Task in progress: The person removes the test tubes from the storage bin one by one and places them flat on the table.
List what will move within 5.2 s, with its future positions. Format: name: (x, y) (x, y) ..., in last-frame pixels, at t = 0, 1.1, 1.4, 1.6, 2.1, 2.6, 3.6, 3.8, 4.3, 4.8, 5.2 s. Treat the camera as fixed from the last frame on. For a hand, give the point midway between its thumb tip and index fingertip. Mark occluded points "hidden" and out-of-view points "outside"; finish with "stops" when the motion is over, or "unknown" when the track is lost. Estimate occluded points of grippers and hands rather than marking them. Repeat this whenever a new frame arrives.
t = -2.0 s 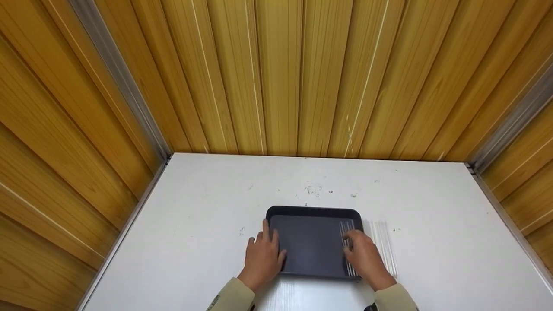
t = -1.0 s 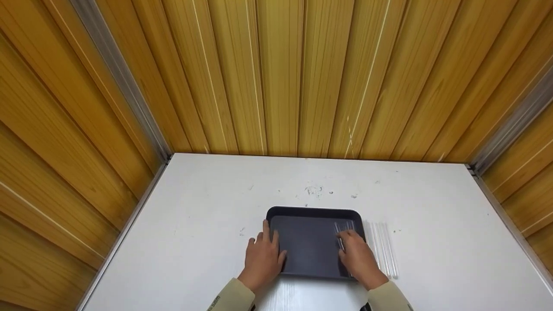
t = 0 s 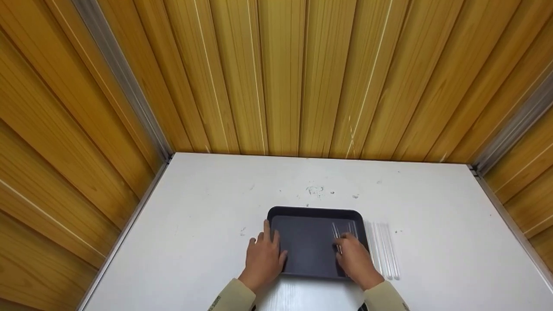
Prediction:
clear glass test tube: (340, 248) (342, 248) (343, 247) (344, 247) (347, 247) (352, 246) (360, 245) (363, 245) (367, 245) (371, 245) (376, 246)
right hand: (340, 250) (341, 250) (342, 248) (343, 248) (346, 247) (349, 245) (358, 242) (361, 242) (366, 242) (370, 241) (373, 242)

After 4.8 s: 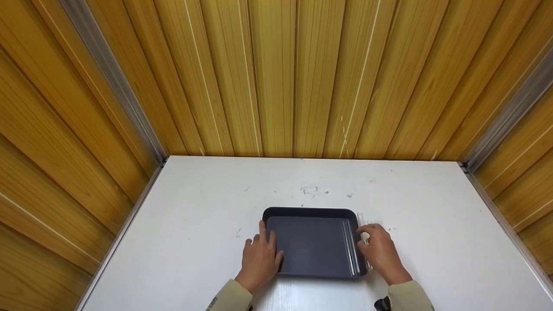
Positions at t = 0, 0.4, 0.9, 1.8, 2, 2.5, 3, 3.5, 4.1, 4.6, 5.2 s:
clear glass test tube: (365, 243) (370, 243) (374, 244) (386, 245) (388, 245) (392, 247) stops
right hand: (363, 239) (367, 240) (372, 242) (385, 242) (387, 243) (390, 245) (392, 246) (390, 243) (381, 239) (371, 237) (360, 239)

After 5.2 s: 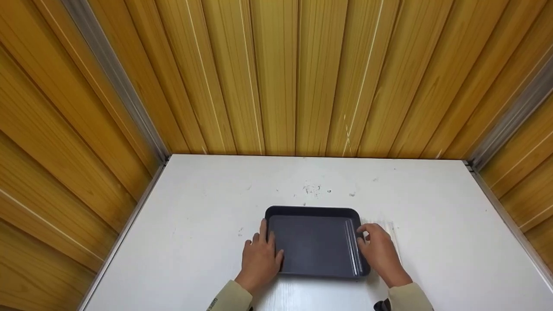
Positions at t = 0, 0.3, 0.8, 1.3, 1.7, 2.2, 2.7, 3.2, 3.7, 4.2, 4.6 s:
right hand: (363, 238) (358, 238) (352, 243) (350, 246) (350, 247) (346, 248) (345, 248) (344, 248) (346, 244) (354, 240) (358, 239)

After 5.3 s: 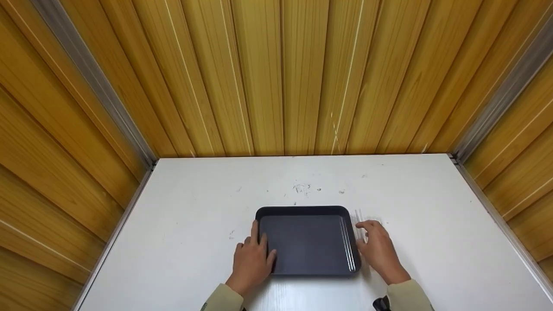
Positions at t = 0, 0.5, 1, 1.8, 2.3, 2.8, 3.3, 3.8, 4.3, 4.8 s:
clear glass test tube: (364, 239) (368, 238) (380, 238) (395, 242) stops
right hand: (362, 235) (367, 234) (380, 236) (394, 239) (394, 240) (393, 240) (390, 239) (375, 235) (367, 234) (356, 233)

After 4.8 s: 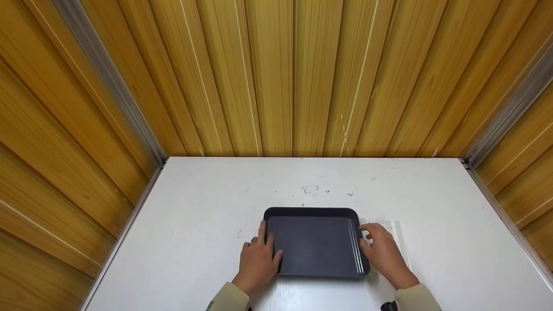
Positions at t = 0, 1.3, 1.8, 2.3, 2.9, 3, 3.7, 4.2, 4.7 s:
clear glass test tube: (356, 247) (356, 247) (347, 245) (343, 245) (342, 244) (343, 244) (354, 240) (375, 244) (392, 246)
right hand: (365, 236) (345, 243) (344, 247) (343, 249) (343, 247) (343, 246) (354, 240) (376, 244) (394, 246)

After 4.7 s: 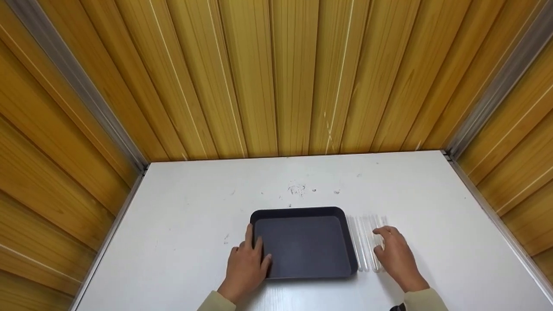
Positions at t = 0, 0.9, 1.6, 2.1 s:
right hand: (381, 242) (390, 242) (387, 241) (371, 230)

